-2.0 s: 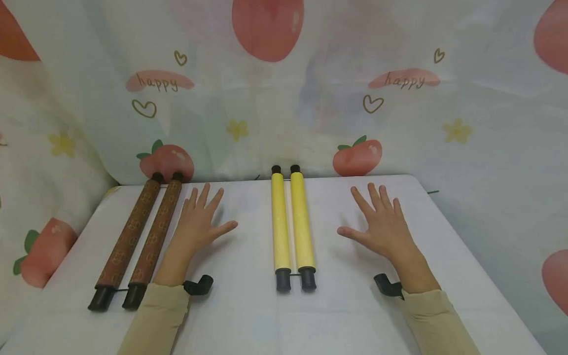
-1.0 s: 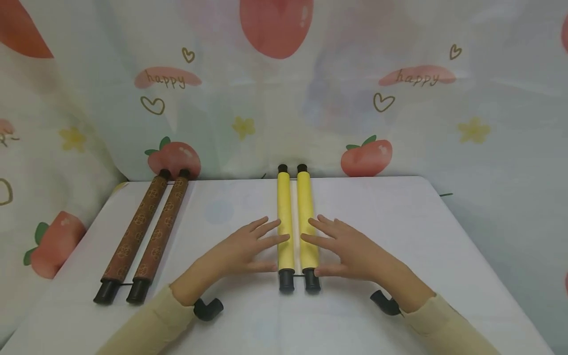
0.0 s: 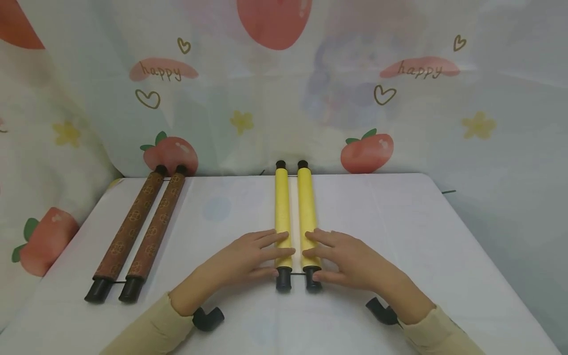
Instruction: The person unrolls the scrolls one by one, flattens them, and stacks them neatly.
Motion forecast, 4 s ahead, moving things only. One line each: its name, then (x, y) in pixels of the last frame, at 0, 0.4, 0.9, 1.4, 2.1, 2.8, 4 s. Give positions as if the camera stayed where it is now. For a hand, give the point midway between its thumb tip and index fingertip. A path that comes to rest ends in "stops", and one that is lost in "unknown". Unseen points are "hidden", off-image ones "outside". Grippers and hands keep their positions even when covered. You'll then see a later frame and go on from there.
left hand: (295, 264) (291, 260) (291, 260) (289, 257) (287, 256) (284, 256) (282, 256)

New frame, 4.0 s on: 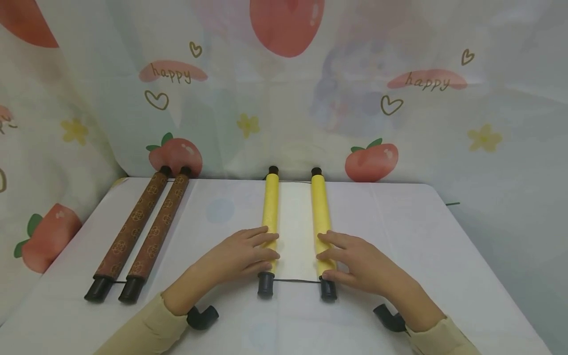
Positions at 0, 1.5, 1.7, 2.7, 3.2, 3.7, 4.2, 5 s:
left hand: (284, 262) (280, 260) (279, 260) (277, 257) (274, 257) (272, 255) stops
right hand: (331, 268) (333, 266) (336, 267) (336, 266) (338, 267) (338, 267) (339, 266) (342, 263)

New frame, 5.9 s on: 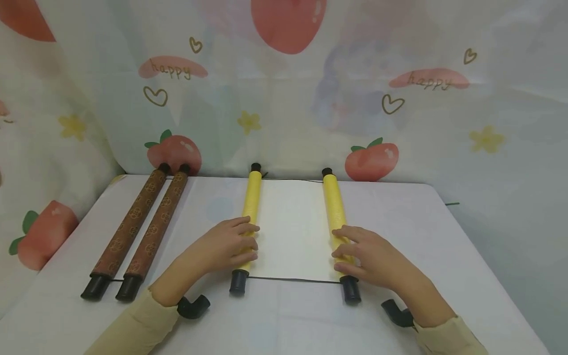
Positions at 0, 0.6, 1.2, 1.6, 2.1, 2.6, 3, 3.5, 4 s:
left hand: (265, 254) (264, 253) (261, 253) (261, 255) (259, 254) (256, 254) (253, 256) (250, 254) (248, 256)
right hand: (345, 263) (350, 262) (351, 262) (353, 262) (358, 264) (360, 267) (363, 268) (367, 267) (368, 270)

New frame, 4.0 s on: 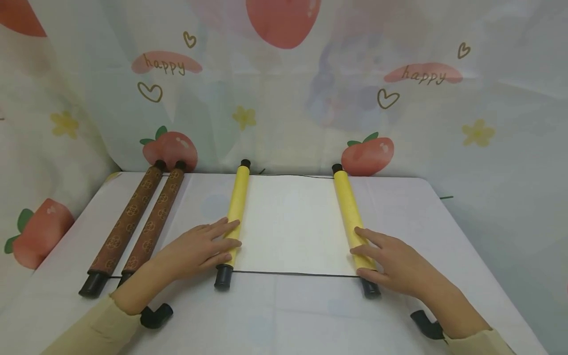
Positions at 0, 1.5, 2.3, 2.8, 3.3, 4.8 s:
left hand: (245, 251) (240, 252) (238, 254) (238, 253) (237, 254) (229, 253)
right hand: (364, 263) (376, 262) (378, 262) (378, 264) (382, 262) (388, 263)

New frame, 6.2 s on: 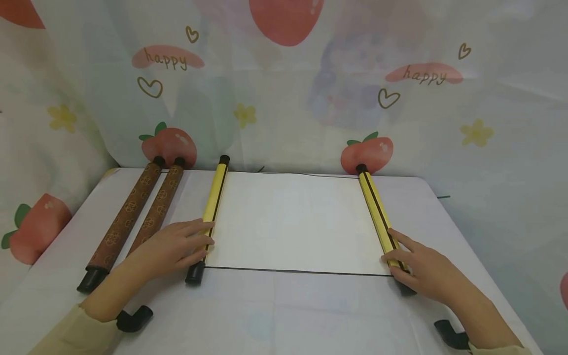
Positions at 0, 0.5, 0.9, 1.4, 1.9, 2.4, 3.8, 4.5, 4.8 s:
left hand: (221, 248) (219, 249) (216, 247) (213, 247) (210, 248) (204, 248) (207, 253) (166, 242) (150, 234)
right hand: (395, 265) (395, 265) (398, 262) (398, 263) (400, 264) (403, 264) (395, 263) (296, 254) (247, 238)

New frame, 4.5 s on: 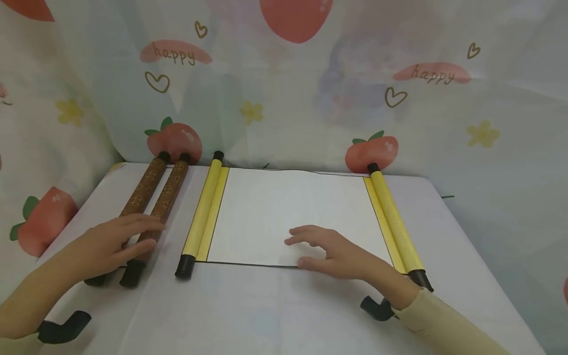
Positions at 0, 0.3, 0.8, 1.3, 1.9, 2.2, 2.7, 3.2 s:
brown patterned scroll with black ends: (144, 212) (144, 212) (144, 212) (144, 212) (144, 213) (146, 213) (159, 208) (220, 205)
left hand: (173, 238) (157, 229) (128, 213) (129, 217) (144, 212) (150, 211) (165, 209) (228, 211)
right hand: (303, 251) (254, 235) (196, 215) (173, 209) (164, 208) (161, 208) (175, 205) (234, 203)

